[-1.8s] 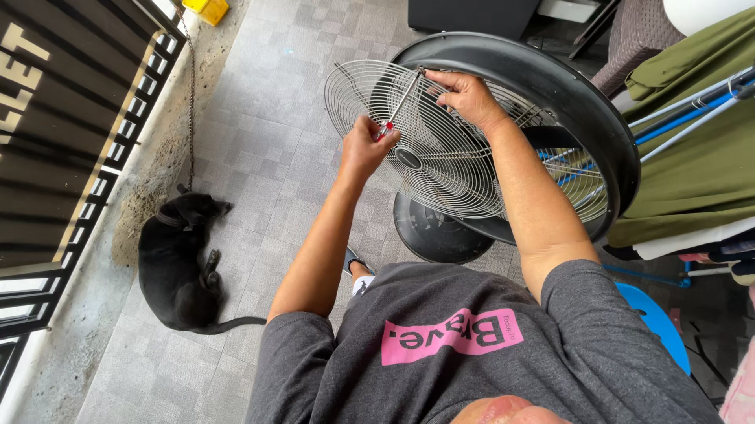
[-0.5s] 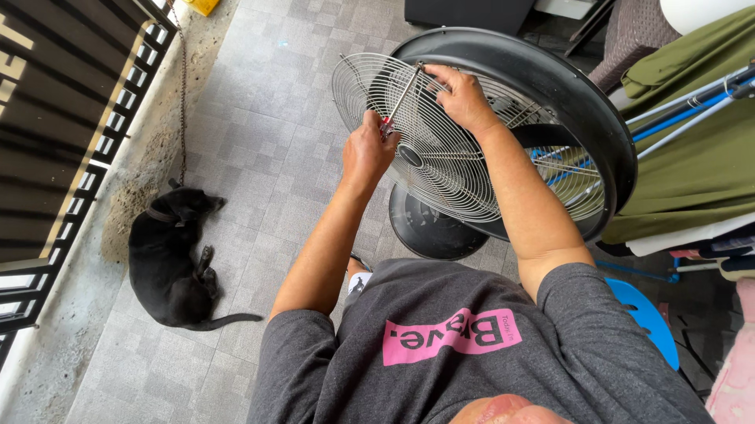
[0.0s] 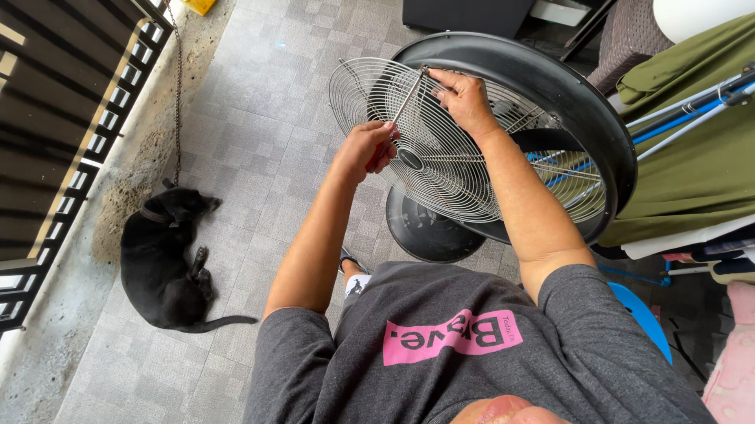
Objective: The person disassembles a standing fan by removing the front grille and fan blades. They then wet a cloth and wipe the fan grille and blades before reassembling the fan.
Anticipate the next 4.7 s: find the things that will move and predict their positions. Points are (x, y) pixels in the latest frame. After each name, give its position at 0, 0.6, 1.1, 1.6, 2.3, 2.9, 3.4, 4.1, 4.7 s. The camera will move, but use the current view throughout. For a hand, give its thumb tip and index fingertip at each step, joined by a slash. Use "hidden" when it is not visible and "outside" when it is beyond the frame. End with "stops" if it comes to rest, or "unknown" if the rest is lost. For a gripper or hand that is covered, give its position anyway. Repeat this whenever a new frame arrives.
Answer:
red-handled screwdriver: (395, 118) (386, 110) (381, 112) (385, 118) (387, 120) (392, 120) (384, 116) stops
left hand: (390, 123)/(395, 138) (384, 116)/(372, 121) (377, 123)/(368, 119) (385, 128)/(369, 127) (388, 127)/(375, 128) (394, 126)/(386, 127) (384, 129)/(371, 126) stops

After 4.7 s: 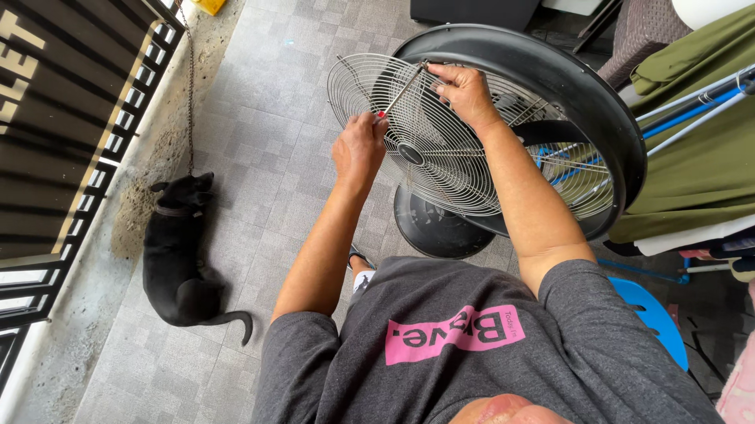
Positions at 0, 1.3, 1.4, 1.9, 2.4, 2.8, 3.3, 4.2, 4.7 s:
red-handled screwdriver: (387, 111) (400, 103) (403, 99) (395, 120) (395, 120) (394, 119) (378, 113) (393, 108) (391, 127)
left hand: (385, 120)/(376, 124) (408, 113)/(393, 100) (411, 101)/(397, 96) (409, 88)/(408, 104) (406, 91)/(411, 104) (409, 97)/(411, 98) (395, 89)/(397, 84) (398, 99)/(403, 88) (409, 105)/(408, 105)

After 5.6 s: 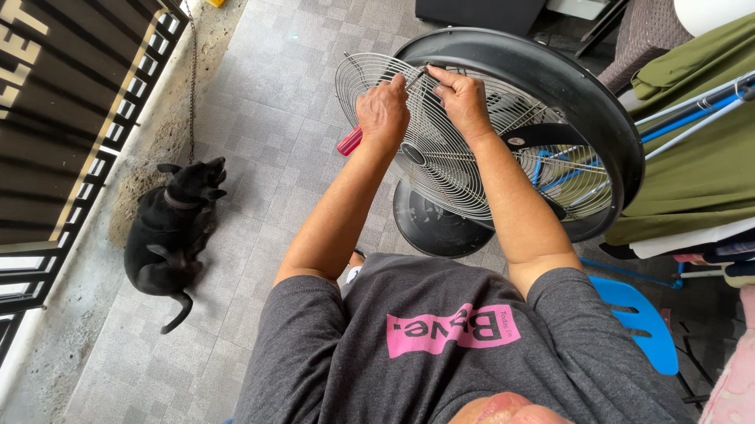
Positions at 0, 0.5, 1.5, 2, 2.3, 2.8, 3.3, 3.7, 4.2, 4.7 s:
round wire front fan grille: (420, 141) (422, 141) (425, 144) (426, 142) (425, 141) (426, 140) (414, 153) (397, 172) (412, 225) (423, 240)
red-handled screwdriver: (375, 115) (396, 123) (380, 133) (377, 117) (375, 113) (398, 108) (377, 143) (352, 156) (390, 183) (422, 208)
left hand: (401, 93)/(398, 92) (414, 100)/(408, 100) (427, 73)/(414, 73) (428, 67)/(418, 66) (425, 69)/(415, 68) (420, 72)/(417, 79) (401, 102)/(399, 107) (384, 130)/(380, 135) (417, 183)/(412, 185) (434, 208)/(431, 210)
right hand: (434, 87)/(426, 68) (436, 88)/(427, 67) (437, 88)/(429, 68) (436, 84)/(429, 69) (435, 81)/(431, 66) (437, 82)/(433, 68) (428, 105)/(424, 94) (413, 146)/(411, 137) (421, 219)/(422, 209) (427, 234)/(426, 226)

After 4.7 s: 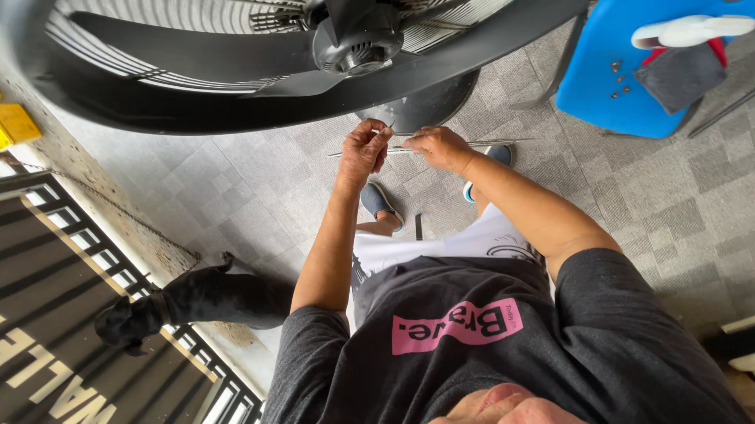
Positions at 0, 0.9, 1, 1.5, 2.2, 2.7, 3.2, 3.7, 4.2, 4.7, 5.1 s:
round wire front fan grille: (419, 147) (421, 131) (424, 131) (427, 124) (426, 113) stops
red-handled screwdriver: (377, 144) (384, 164) (387, 170) (398, 177) (403, 166) (413, 182) (475, 188) (568, 176) (569, 119) (571, 93) (568, 91)
small metal screw: hidden hidden hidden hidden hidden hidden (502, 165) (610, 160) (652, 97) (631, 74) (630, 68)
left hand: (389, 129)/(389, 133) (400, 156)/(397, 158) (402, 162)/(399, 163) (411, 165)/(409, 165) (414, 150)/(413, 154) (426, 153)/(424, 155) (502, 166)/(499, 168) (610, 165)/(600, 167) (623, 79)/(617, 88) (606, 47)/(605, 54) (602, 44)/(602, 51)
right hand: (414, 152)/(404, 145) (439, 113)/(432, 110) (441, 110)/(434, 107) (435, 92)/(431, 87) (439, 81)/(442, 70) (451, 92)/(456, 78) (503, 165)/(501, 160) (613, 162)/(611, 156) (650, 103)/(655, 96) (633, 74)/(635, 70) (636, 70)/(633, 64)

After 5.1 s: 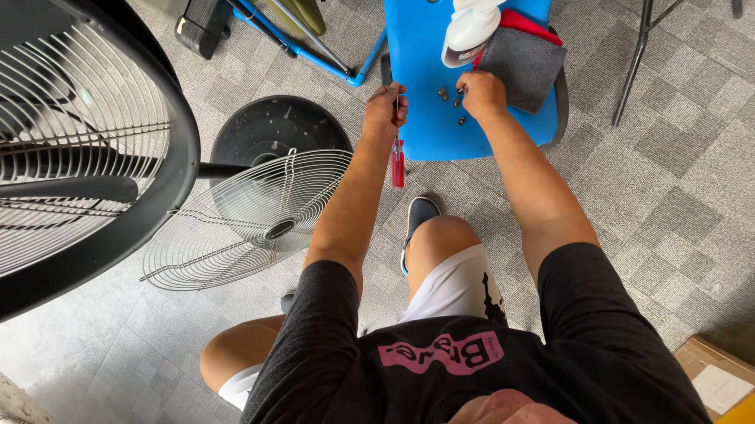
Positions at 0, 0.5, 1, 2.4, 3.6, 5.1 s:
red-handled screwdriver: (396, 139) (414, 132) (427, 117) (430, 96) hidden hidden
black fan blade assembly: (30, 183) (30, 183) (30, 183) (30, 183) (30, 183) outside
left hand: (395, 81)/(402, 88) (392, 77)/(399, 82) (420, 101)/(411, 107) (435, 106)/(418, 101) (41, 260)/(43, 255) outside
right hand: (468, 90)/(459, 86) (426, 143)/(423, 141) (423, 136)/(428, 135) (430, 122)/(434, 102) (184, 172)/(152, 144) outside

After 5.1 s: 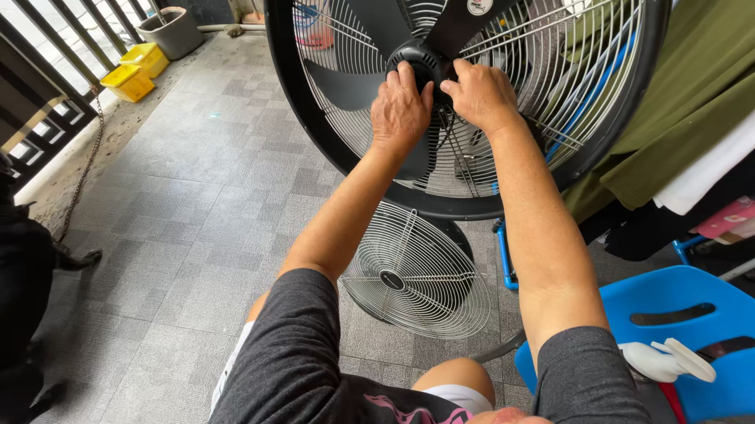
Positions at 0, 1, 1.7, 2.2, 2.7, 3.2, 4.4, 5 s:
black fan blade assembly: (419, 68) (419, 68) (424, 74) (437, 128) (413, 147) (414, 150) (438, 148) (437, 145)
black round hub cap: (413, 71) (411, 75) (409, 83) (409, 83) (408, 91) (409, 83) (412, 88) (419, 114)
left hand: (431, 86)/(402, 68) (432, 74)/(404, 75) (384, 36)/(363, 42) (375, 38)/(378, 51) (378, 48)/(382, 58) (372, 66)/(374, 79) (378, 77)/(385, 88) (376, 76)/(379, 89)
right hand: (443, 85)/(460, 82) (455, 96)/(461, 78) (454, 95)/(456, 61) (445, 75)/(455, 49) (424, 100)/(429, 126) (394, 85)/(418, 115) (417, 98)/(438, 117) (433, 124)/(425, 142)

